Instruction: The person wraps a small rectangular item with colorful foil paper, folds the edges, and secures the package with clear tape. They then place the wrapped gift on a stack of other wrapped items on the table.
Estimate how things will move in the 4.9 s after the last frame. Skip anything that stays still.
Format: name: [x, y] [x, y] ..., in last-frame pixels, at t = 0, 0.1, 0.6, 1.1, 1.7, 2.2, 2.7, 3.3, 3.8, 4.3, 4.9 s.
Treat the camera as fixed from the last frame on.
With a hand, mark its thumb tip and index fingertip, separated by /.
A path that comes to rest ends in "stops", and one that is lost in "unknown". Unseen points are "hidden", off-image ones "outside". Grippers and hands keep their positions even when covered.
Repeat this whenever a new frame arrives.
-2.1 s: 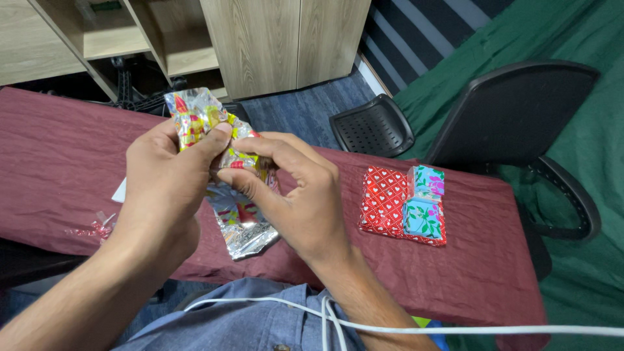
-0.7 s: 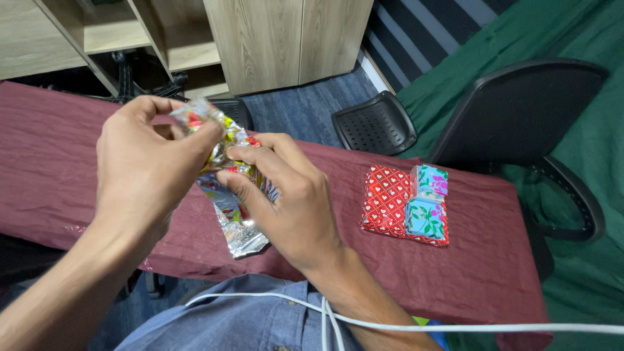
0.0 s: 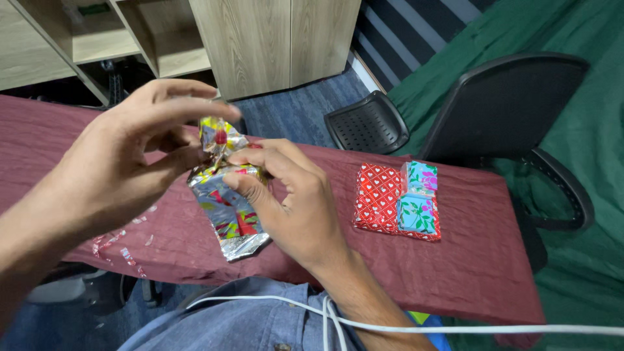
small box in colorful foil wrap: [228, 193] [225, 195] [220, 200] [213, 203] [222, 195] [226, 202] [220, 202] [220, 207] [217, 209] [213, 205] [227, 197]
left hand: [203, 160]/[226, 119] [203, 162]/[233, 138] [185, 151]/[215, 134] [214, 150]/[206, 146] [206, 154]/[221, 138] [213, 154]/[227, 158] [205, 143]/[223, 156] [203, 158]/[216, 163] [199, 154]/[209, 155] [204, 150]/[204, 150] [196, 146]/[205, 152]
right hand: [228, 180]/[234, 156] [225, 182]/[231, 160] [222, 192]/[223, 170] [216, 198]/[224, 175] [226, 177]/[233, 158] [226, 174]/[234, 149] [225, 173]/[223, 159] [224, 178]/[220, 153] [211, 188]/[218, 172] [214, 182]/[251, 118] [232, 174]/[240, 161]

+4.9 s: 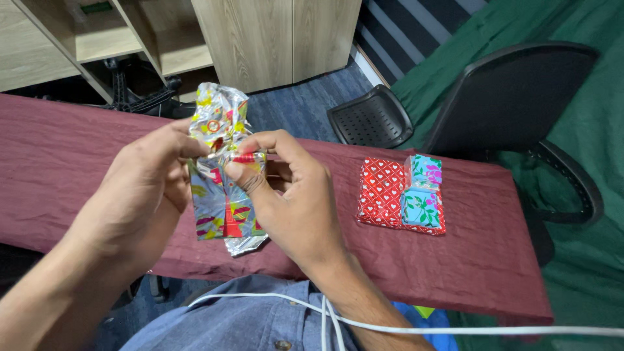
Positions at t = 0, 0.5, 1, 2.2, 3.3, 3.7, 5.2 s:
left hand: [195, 140]/[203, 145] [208, 145]/[184, 131] [198, 128]/[193, 62] [212, 146]/[210, 148] [202, 148]/[225, 155] [199, 150]/[210, 155] [201, 152]/[227, 145]
right hand: [231, 167]/[239, 154] [230, 170]/[241, 147] [227, 173]/[238, 152] [218, 182]/[230, 166] [224, 180]/[214, 159] [211, 180]/[235, 139] [229, 165]/[230, 152]

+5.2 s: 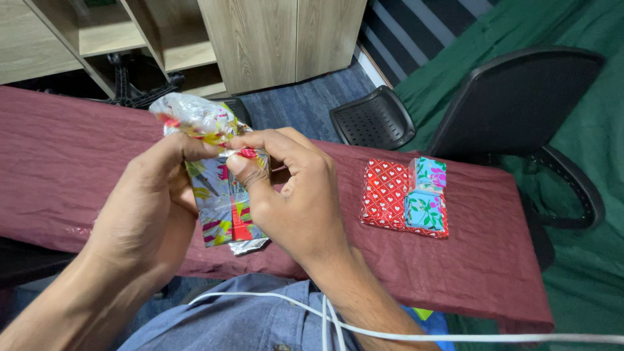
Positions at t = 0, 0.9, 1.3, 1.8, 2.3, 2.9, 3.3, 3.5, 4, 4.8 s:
small box in colorful foil wrap: [225, 193] [215, 192] [221, 198] [219, 205] [211, 198] [219, 195] [224, 189] [228, 190] [226, 196] [237, 205]
left hand: [205, 145]/[232, 139] [205, 157]/[220, 139] [216, 164]/[228, 149] [223, 167]/[231, 153] [204, 155]/[212, 132] [193, 155]/[190, 155] [210, 146]/[196, 144] [199, 130]/[212, 144] [212, 143]/[227, 144] [228, 159]/[238, 156]
right hand: [234, 159]/[235, 146] [215, 179]/[217, 141] [228, 190]/[224, 152] [224, 200]/[220, 152] [217, 194]/[205, 168] [223, 183]/[221, 158] [228, 187]/[223, 165] [234, 185]/[227, 163] [235, 176]/[227, 158] [242, 172]/[236, 161]

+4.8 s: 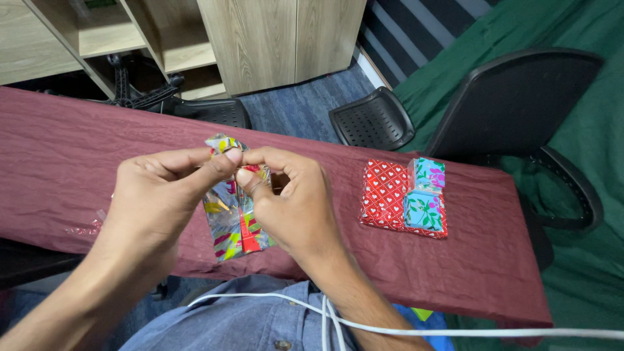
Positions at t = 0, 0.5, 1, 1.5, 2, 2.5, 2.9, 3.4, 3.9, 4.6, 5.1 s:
small box in colorful foil wrap: [236, 207] [237, 205] [240, 201] [241, 202] [230, 199] [184, 166] [189, 162] [195, 170] [171, 151] [212, 184] [228, 198]
left hand: [227, 161]/[237, 158] [229, 159]/[234, 151] [239, 168]/[241, 147] [219, 160]/[201, 116] [224, 173]/[225, 150] [207, 173]/[200, 143] [208, 164]/[196, 129] [213, 162]/[200, 133] [154, 134]/[138, 112] [213, 168]/[203, 141] [220, 176]/[208, 155]
right hand: [241, 174]/[235, 163] [246, 169]/[270, 131] [246, 165]/[239, 144] [245, 165]/[243, 152] [238, 164]/[242, 158] [258, 136]/[256, 159] [236, 140]/[224, 157] [259, 124]/[237, 159] [253, 140]/[238, 162] [229, 156]/[225, 173] [230, 167]/[228, 168]

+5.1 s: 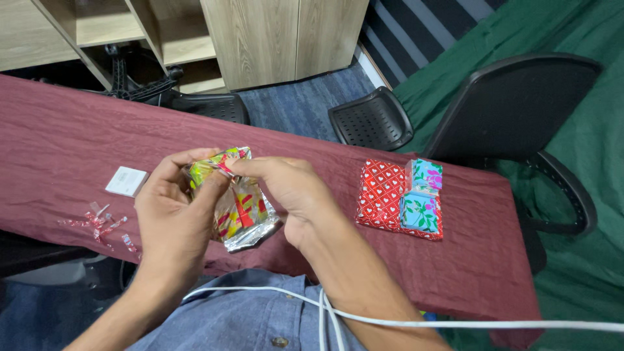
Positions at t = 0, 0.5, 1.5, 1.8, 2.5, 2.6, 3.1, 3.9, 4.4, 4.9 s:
small box in colorful foil wrap: [231, 195] [231, 188] [213, 171] [230, 188] [228, 198] [231, 198] [243, 200] [262, 192] [261, 194] [257, 192]
left hand: [223, 173]/[212, 151] [225, 181]/[206, 153] [190, 139]/[188, 124] [211, 158]/[207, 138] [211, 181]/[204, 151] [218, 179]/[207, 147] [231, 185]/[220, 153] [131, 228]/[131, 237] [124, 236]/[120, 241] [142, 232]/[135, 234]
right hand: [234, 165]/[232, 165] [235, 167]/[231, 168] [240, 143]/[238, 152] [220, 160]/[231, 134] [223, 178]/[218, 152] [224, 175]/[219, 151] [237, 175]/[232, 179] [264, 171]/[262, 172] [262, 173]/[261, 173] [259, 173]/[257, 172]

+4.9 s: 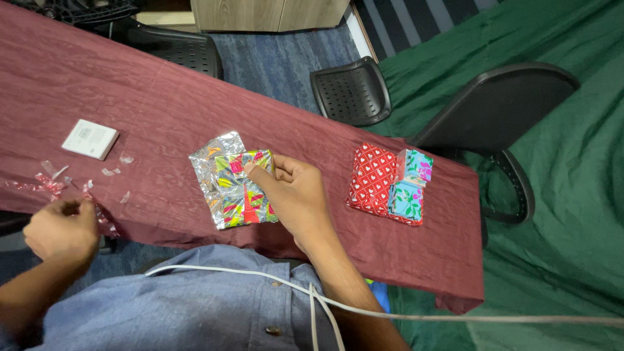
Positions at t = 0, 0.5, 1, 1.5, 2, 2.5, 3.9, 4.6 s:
small box in colorful foil wrap: [246, 188] [240, 185] [231, 174] [229, 171] [221, 170] [216, 168] [202, 171] [186, 164]
clear tape piece with red flecks: [70, 202] [103, 186] [199, 138] [224, 143] [212, 142] [208, 136] [194, 134] [170, 126]
left hand: [87, 207]/[77, 208] [72, 175]/[77, 182] [169, 119]/[173, 143] [203, 137]/[196, 136] [206, 143]/[184, 138] [200, 145]/[163, 108] [196, 144]/[193, 116] [176, 133]/[159, 88]
right hand: [250, 167]/[246, 164] [244, 164]/[240, 160] [236, 152]/[233, 145] [236, 152]/[233, 137] [228, 149]/[228, 137] [224, 144]/[225, 135] [223, 139]/[204, 144] [205, 148]/[193, 141]

